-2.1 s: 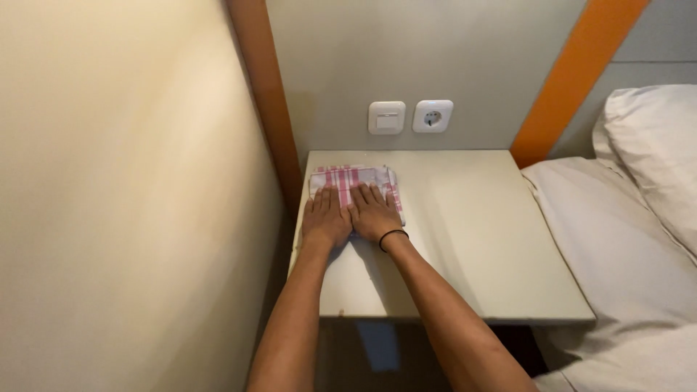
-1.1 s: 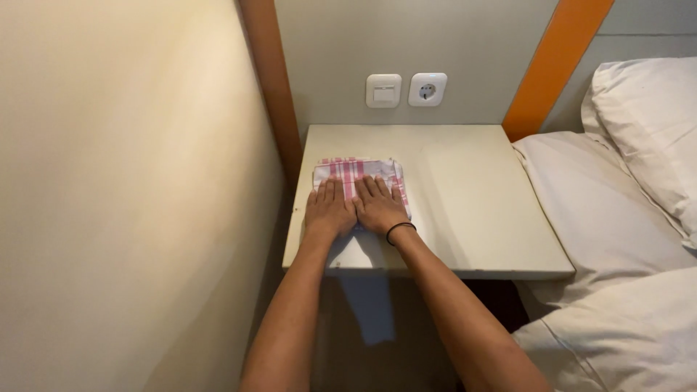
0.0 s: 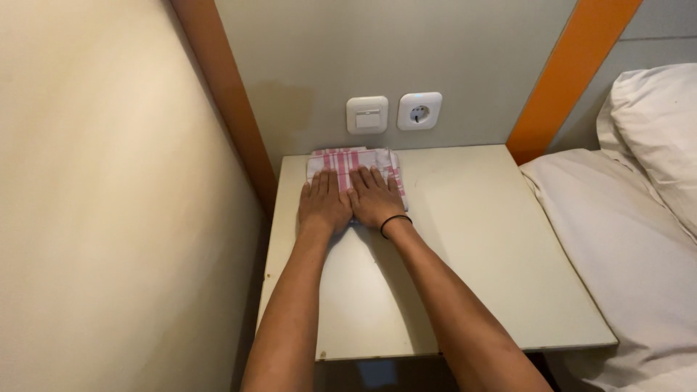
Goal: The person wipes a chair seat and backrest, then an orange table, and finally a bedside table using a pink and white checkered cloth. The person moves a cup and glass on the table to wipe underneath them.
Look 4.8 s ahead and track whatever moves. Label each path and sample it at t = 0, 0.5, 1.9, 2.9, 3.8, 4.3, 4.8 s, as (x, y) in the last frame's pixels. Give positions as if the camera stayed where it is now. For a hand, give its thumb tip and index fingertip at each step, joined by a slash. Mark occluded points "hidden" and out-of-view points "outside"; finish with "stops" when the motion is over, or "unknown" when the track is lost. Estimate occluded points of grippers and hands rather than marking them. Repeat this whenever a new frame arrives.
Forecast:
pink and white checkered cloth: (355, 181) (363, 202) (389, 223) (398, 174) (416, 225) (418, 220) (428, 191)
left hand: (344, 191)/(332, 170) (353, 213)/(338, 191) (378, 234)/(360, 207) (389, 182)/(380, 163) (406, 234)/(394, 207) (407, 230)/(398, 203) (419, 201)/(410, 178)
right hand: (351, 191)/(354, 171) (359, 211)/(362, 190) (382, 234)/(386, 209) (393, 183)/(397, 164) (411, 235)/(415, 211) (414, 230)/(417, 205) (422, 199)/(425, 179)

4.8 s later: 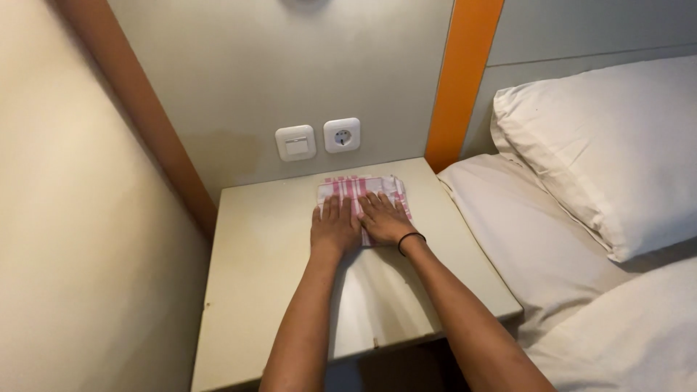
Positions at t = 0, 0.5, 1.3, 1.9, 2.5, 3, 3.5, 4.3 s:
pink and white checkered cloth: (364, 207) (368, 192) (385, 222) (403, 238) (407, 220) (405, 193) (407, 180) (416, 208)
left hand: (356, 217)/(346, 197) (361, 197)/(349, 180) (378, 230)/(367, 209) (396, 247)/(381, 223) (401, 229)/(385, 207) (402, 199)/(389, 182) (403, 185)/(391, 167) (412, 215)/(397, 197)
right hand: (360, 215)/(362, 197) (363, 197)/(365, 180) (382, 230)/(384, 210) (400, 246)/(400, 224) (404, 227)/(404, 206) (404, 198)/(408, 179) (406, 185)/(410, 169) (413, 215)/(417, 195)

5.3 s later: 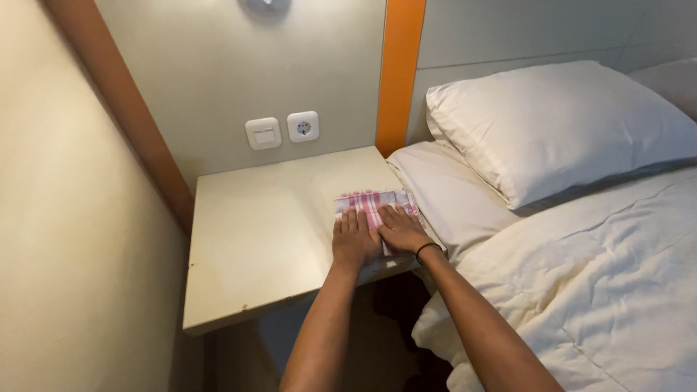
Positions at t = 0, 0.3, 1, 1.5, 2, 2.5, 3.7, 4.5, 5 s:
pink and white checkered cloth: (378, 221) (377, 217) (378, 211) (382, 226) (383, 237) (347, 239) (251, 255) (242, 235) (243, 249)
left hand: (375, 231)/(359, 211) (375, 226)/(359, 206) (375, 218)/(360, 200) (380, 236)/(363, 216) (381, 252)/(364, 229) (342, 252)/(326, 230) (244, 269)/(225, 248) (234, 248)/(214, 229) (235, 263)/(215, 243)
right hand: (379, 227)/(381, 207) (378, 223)/(379, 203) (379, 216)/(381, 197) (383, 233)/(385, 212) (383, 247)/(386, 224) (346, 250)/(349, 226) (246, 263)/(248, 240) (238, 242)/(239, 222) (239, 258)/(241, 235)

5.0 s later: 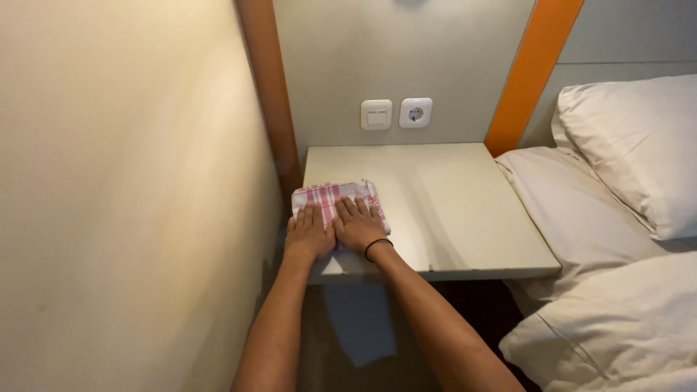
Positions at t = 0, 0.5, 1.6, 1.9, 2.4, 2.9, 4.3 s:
pink and white checkered cloth: (339, 212) (342, 228) (339, 190) (341, 176) (341, 165) (344, 185) (342, 216)
left hand: (330, 223)/(315, 203) (333, 242)/(315, 220) (331, 198)/(316, 180) (332, 183)/(319, 166) (332, 172)/(322, 157) (335, 192)/(323, 175) (332, 227)/(318, 204)
right hand: (335, 219)/(338, 200) (338, 238)/(342, 217) (336, 194)/(339, 178) (336, 178)/(340, 165) (338, 168)/(342, 154) (340, 189)/(344, 174) (338, 222)/(342, 202)

